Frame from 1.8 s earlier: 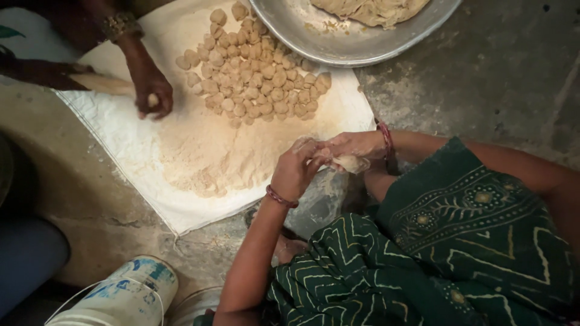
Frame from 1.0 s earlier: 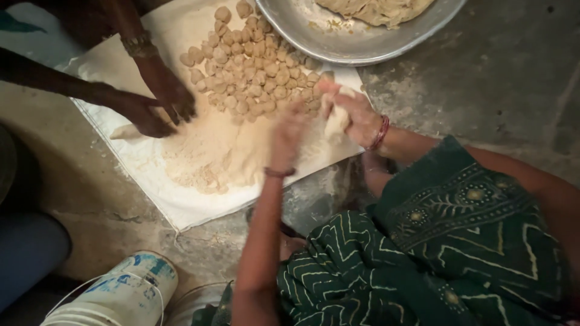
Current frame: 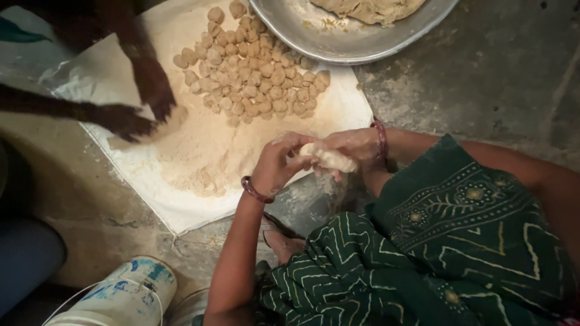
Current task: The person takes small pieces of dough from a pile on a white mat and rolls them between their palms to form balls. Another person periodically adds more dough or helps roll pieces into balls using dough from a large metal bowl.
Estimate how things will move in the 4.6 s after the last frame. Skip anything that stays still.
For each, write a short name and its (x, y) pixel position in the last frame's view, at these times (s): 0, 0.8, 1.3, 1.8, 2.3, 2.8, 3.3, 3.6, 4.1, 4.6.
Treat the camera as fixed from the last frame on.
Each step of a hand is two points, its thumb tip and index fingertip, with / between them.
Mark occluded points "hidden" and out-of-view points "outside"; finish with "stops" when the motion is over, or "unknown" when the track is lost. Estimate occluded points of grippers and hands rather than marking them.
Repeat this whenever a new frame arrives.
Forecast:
short dough roll: (329, 158) (337, 135) (331, 104) (332, 161) (331, 166) (333, 153) (328, 104) (338, 129) (333, 122) (332, 164)
left hand: (312, 161)/(315, 140) (243, 114)/(238, 104) (332, 127)/(321, 105) (317, 163)/(320, 122) (313, 169)/(319, 151) (268, 126)/(275, 120) (330, 121)/(321, 103) (337, 147)/(333, 124) (316, 141)/(311, 105) (322, 172)/(325, 141)
right hand: (317, 146)/(306, 166) (324, 116)/(316, 125) (317, 90)/(306, 98) (315, 134)/(317, 162) (319, 160)/(313, 171) (316, 138)/(317, 151) (322, 90)/(306, 93) (327, 97)/(321, 106) (317, 123)/(325, 141) (322, 157)/(314, 172)

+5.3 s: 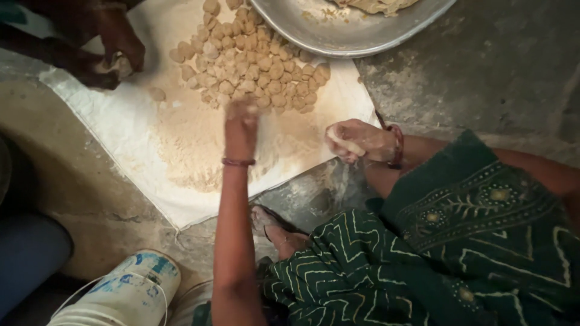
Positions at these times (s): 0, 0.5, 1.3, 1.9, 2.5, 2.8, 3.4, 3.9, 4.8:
short dough roll: (347, 143) (331, 134) (330, 159) (334, 152) (326, 149) (324, 155) (295, 133) hidden hidden
large metal bowl: (352, 20) (352, 20) (352, 20) (352, 20) (352, 20) (352, 20) (352, 20) outside (369, 6)
large dough lump: (373, 5) (373, 5) (373, 5) (373, 5) (373, 5) (373, 5) (373, 5) (373, 5) outside
left hand: (253, 115)/(257, 106) (327, 139)/(332, 122) (324, 168)/(330, 148) (265, 118)/(254, 101) (324, 160)/(327, 128) (326, 161)/(327, 145) (307, 139)/(307, 127) (234, 60)/(235, 46) (346, 92)/(343, 80)
right hand: (335, 152)/(314, 145) (324, 154)/(322, 151) (330, 157)/(328, 169) (334, 151)/(324, 163) (336, 144)/(320, 159) (334, 145)/(318, 156) (344, 111)/(326, 114) outside outside

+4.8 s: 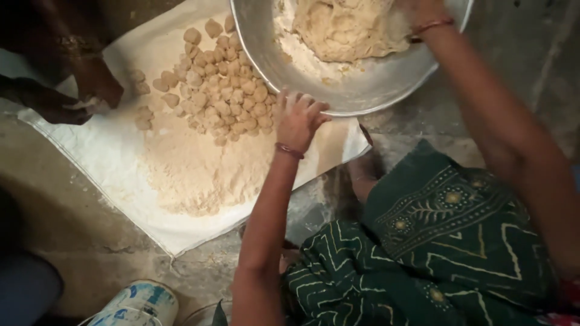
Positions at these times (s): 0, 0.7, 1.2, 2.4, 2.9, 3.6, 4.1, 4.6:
large metal bowl: (350, 43) (375, 45) (376, 32) (389, 38) stops
large dough lump: (352, 27) (393, 19) (398, 5) (410, 15) (399, 21) (406, 26) (370, 25) (370, 25)
long dough roll: hidden hidden hidden (311, 55) (311, 65) (269, 152) (292, 153) (293, 148)
left hand: (333, 119)/(330, 108) (348, 129)/(339, 119) (346, 130)/(341, 117) (339, 97)/(327, 52) (330, 80)/(320, 75) (276, 154)/(269, 141) (276, 157)/(278, 150) (293, 162)/(286, 147)
right hand: (411, 22)/(411, 12) (334, 56)/outside (338, 18)/(341, 10) (328, 67)/(333, 64) (337, 81)/(329, 47) (330, 30)/outside (317, 160)/(319, 154) (317, 152)/(307, 151)

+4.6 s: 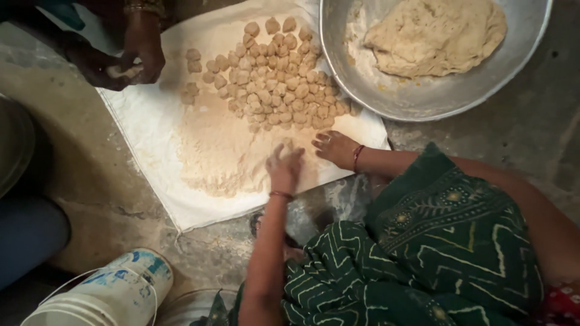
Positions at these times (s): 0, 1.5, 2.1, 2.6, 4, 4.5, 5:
long dough roll: (304, 148) (277, 116) (262, 114) (240, 153) (247, 151) (246, 130) (244, 109)
left hand: (300, 161)/(296, 146) (261, 116)/(269, 103) (252, 121)/(258, 104) (226, 120)/(213, 104) (225, 108)/(209, 77) (275, 114)/(279, 105) (230, 129)/(256, 139)
right hand: (326, 155)/(317, 152) (255, 103)/(248, 102) (253, 105)/(249, 95) (254, 161)/(256, 163) (256, 165)/(251, 129) (302, 70)/(277, 64) (259, 84)/(234, 117)

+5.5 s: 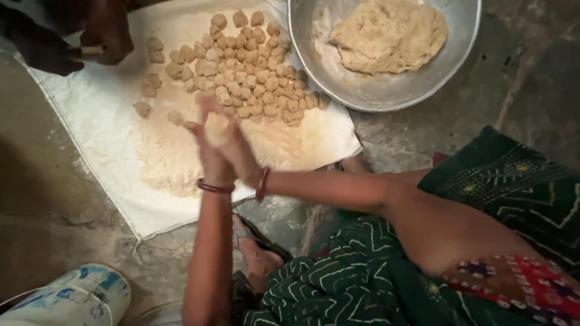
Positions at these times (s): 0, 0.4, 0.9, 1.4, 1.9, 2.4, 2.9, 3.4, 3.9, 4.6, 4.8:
long dough roll: (217, 128) (215, 139) (240, 132) (236, 134) (229, 152) (229, 148) (232, 128) (210, 138) (234, 151) (250, 149) (252, 155)
left hand: (188, 132)/(210, 114) (167, 130)/(177, 96) (244, 129)/(244, 115) (241, 131)/(234, 109) (216, 113)/(205, 88) (207, 118)/(191, 92) (227, 130)/(224, 90) (154, 108)/(179, 109) (193, 142)/(194, 146) (248, 164)/(230, 139) (253, 181)/(241, 165)
right hand: (217, 139)/(219, 119) (234, 156)/(220, 143) (253, 108)/(237, 81) (251, 97)/(240, 83) (225, 164)/(228, 126) (238, 143)/(229, 120) (244, 93)/(238, 62) (214, 147)/(211, 135) (261, 151)/(259, 136) (261, 129)/(260, 127) (272, 146)/(266, 146)

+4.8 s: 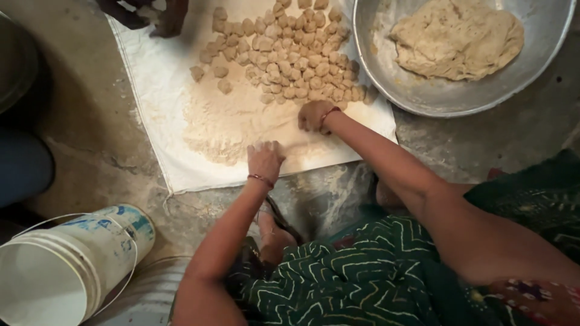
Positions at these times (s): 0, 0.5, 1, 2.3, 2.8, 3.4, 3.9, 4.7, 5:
long dough roll: (290, 134) (304, 118) (278, 133) (295, 142) (283, 142) (287, 151) stops
left hand: (285, 160)/(277, 142) (298, 136)/(291, 125) (246, 142)/(239, 114) (250, 124)/(249, 118) (267, 137)/(268, 118) (270, 145)/(272, 133) (252, 109)/(247, 90) (273, 147)/(278, 128) (269, 141)/(271, 133)
right hand: (311, 129)/(305, 128) (305, 90)/(306, 87) (271, 124)/(259, 135) (281, 128)/(286, 142) (275, 125)/(264, 137) (277, 141)/(272, 153) (282, 124)/(270, 137) (277, 143)/(268, 154) (276, 138)/(273, 151)

